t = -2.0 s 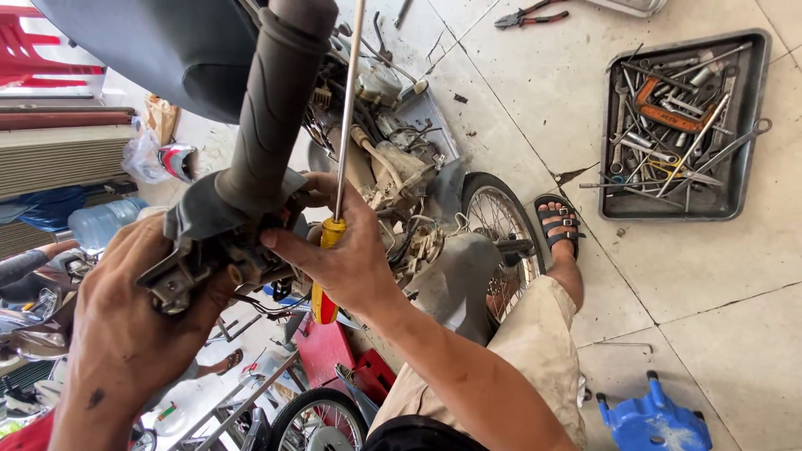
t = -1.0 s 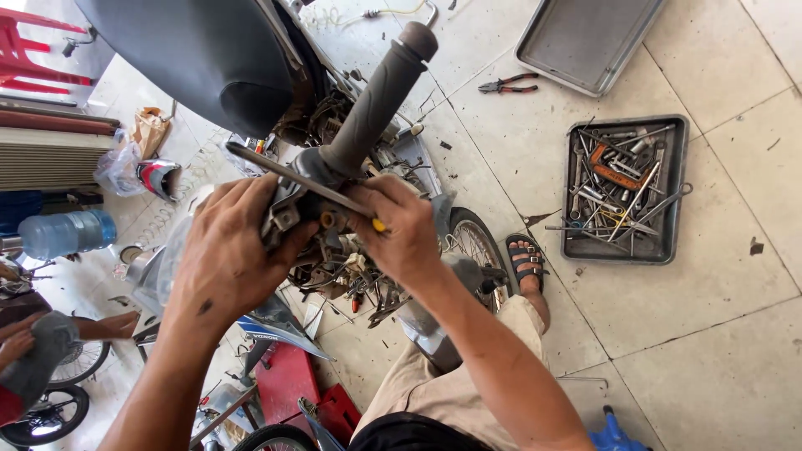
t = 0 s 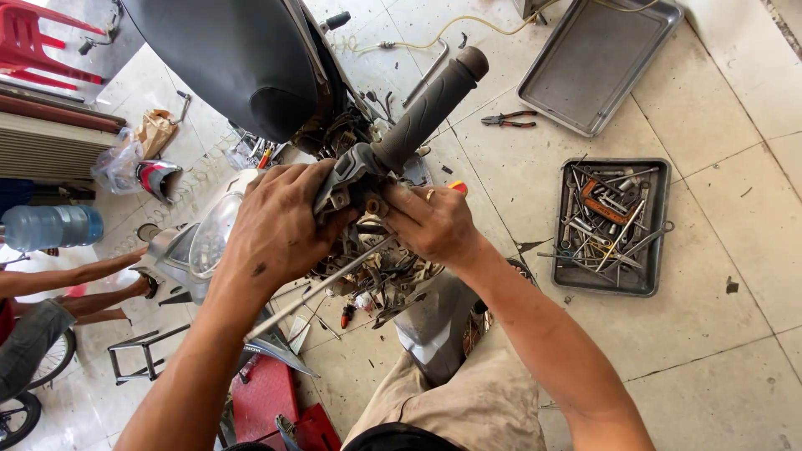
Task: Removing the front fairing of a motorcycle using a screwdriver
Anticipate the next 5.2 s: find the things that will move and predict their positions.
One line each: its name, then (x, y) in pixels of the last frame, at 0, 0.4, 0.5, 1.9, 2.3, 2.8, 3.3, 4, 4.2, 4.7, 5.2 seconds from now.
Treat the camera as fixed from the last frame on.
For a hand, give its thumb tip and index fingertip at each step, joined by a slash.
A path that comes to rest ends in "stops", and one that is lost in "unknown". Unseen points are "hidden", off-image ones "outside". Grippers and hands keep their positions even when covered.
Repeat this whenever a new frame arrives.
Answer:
long screwdriver with red and yellow handle: (371, 252) (394, 257) (401, 255) (404, 241) (432, 227) (421, 182) (426, 187) (435, 157) (440, 163) (433, 177) (411, 151)
motorcycle handlebar with grey speedometer cover: (226, 233) (225, 227) (223, 227) (211, 208) (195, 202) (192, 194) (189, 189) (183, 192) (184, 188) (193, 190) (196, 187)
left hand: (345, 218)/(338, 163) (345, 216)/(344, 161) (344, 217)/(344, 163) (356, 197)/(345, 153) (351, 184)/(337, 138) (341, 173)/(330, 130) (333, 191)/(331, 126) (338, 172)/(329, 125) (337, 168)/(329, 126) (339, 175)/(332, 128) (334, 167)/(332, 127)
right hand: (386, 209)/(383, 211) (395, 207)/(397, 212) (401, 209)/(403, 213) (396, 192)/(406, 203) (417, 199)/(394, 203) (379, 167)/(377, 175) (389, 170)/(384, 173) (388, 155)/(389, 169) (380, 159)/(385, 182) (398, 155)/(395, 165) (364, 159)/(372, 153)

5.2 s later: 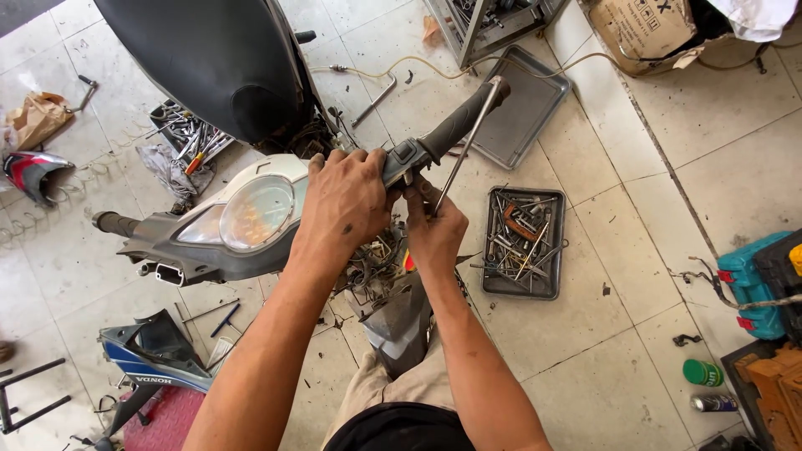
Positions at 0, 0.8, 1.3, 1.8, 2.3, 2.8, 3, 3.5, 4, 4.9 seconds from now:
long screwdriver with red and yellow handle: (446, 185) (423, 186) (446, 177) (451, 182) (449, 182) (453, 179) (438, 183) (449, 172) (448, 181) (456, 182)
right hand: (408, 190)/(412, 186) (413, 186)/(420, 181) (413, 187)/(418, 178) (415, 190)/(421, 181) (417, 189)/(419, 181) (416, 185)/(423, 186) (416, 186)/(421, 183) (415, 184)/(417, 185) (419, 185)/(416, 180) (425, 185)/(427, 184)

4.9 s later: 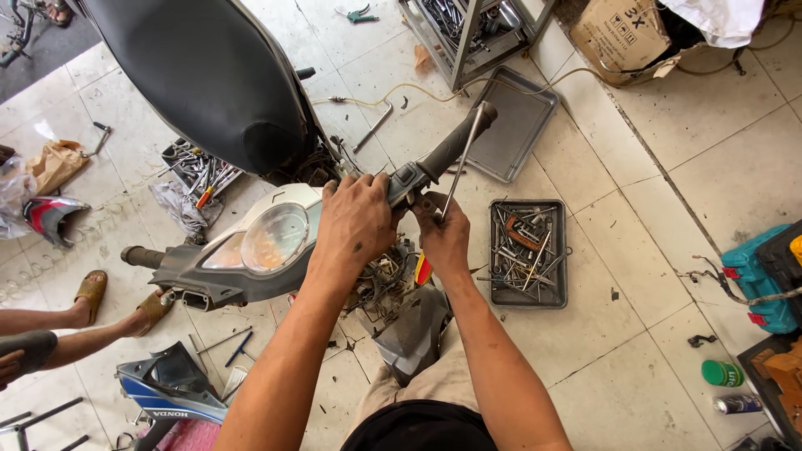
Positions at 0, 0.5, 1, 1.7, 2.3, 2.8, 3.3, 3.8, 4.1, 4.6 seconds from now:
long screwdriver with red and yellow handle: (449, 200) (448, 225) (452, 236) (454, 239) (454, 245) (470, 248) (464, 247) (474, 232) (480, 242) (509, 346)
motorcycle handlebar with grey speedometer cover: (274, 238) (275, 236) (280, 237) (292, 247) (299, 258) (306, 266) (316, 259) (309, 258) (313, 255) (336, 229)
left hand: (393, 213)/(383, 188) (398, 215)/(385, 186) (402, 221)/(391, 189) (396, 235)/(390, 190) (399, 241)/(386, 202) (398, 258)/(393, 212) (409, 246)/(401, 205) (415, 245)/(411, 212) (435, 246)/(419, 218) (246, 254)/(233, 240)
right hand: (420, 205)/(422, 204) (416, 210)/(418, 213) (426, 215)/(429, 214) (428, 216)/(427, 215) (425, 231)/(431, 222) (438, 228)/(444, 231) (427, 236)/(425, 232) (441, 229)/(439, 223) (456, 234)/(452, 236) (494, 346)/(487, 345)

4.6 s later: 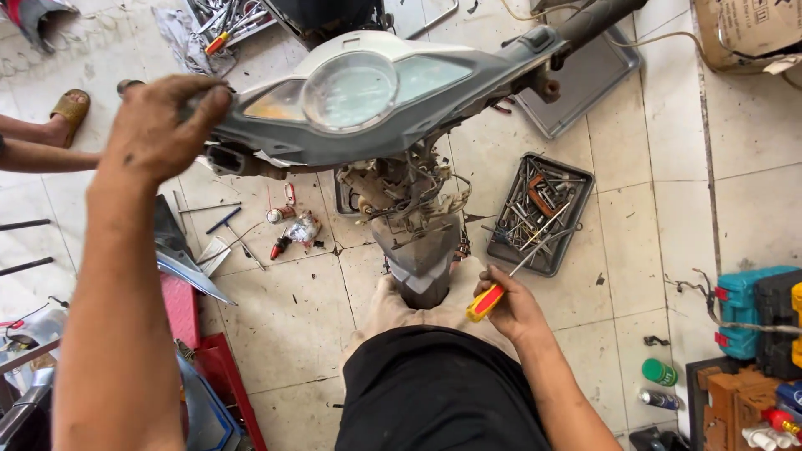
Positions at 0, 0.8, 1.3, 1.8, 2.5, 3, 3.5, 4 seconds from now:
long screwdriver with red and yellow handle: (514, 272) (504, 290) (506, 303) (529, 306) (573, 338) (505, 314) stops
motorcycle handlebar with grey speedometer cover: (351, 93) (374, 98) (424, 142) (431, 114) outside outside outside outside
left hand: (238, 97)/(223, 83) (230, 146)/(218, 120) (277, 153)/(253, 125) (327, 101)/(285, 85) (230, 205)/(132, 70) (168, 156)/(136, 133) (204, 174)/(129, 108) (200, 163)/(185, 101)
right hand: (497, 269)/(490, 268) (494, 297)/(492, 295) (499, 312)/(495, 304) (522, 314)/(519, 307) (561, 337)/(558, 335) (492, 323)/(492, 316) stops

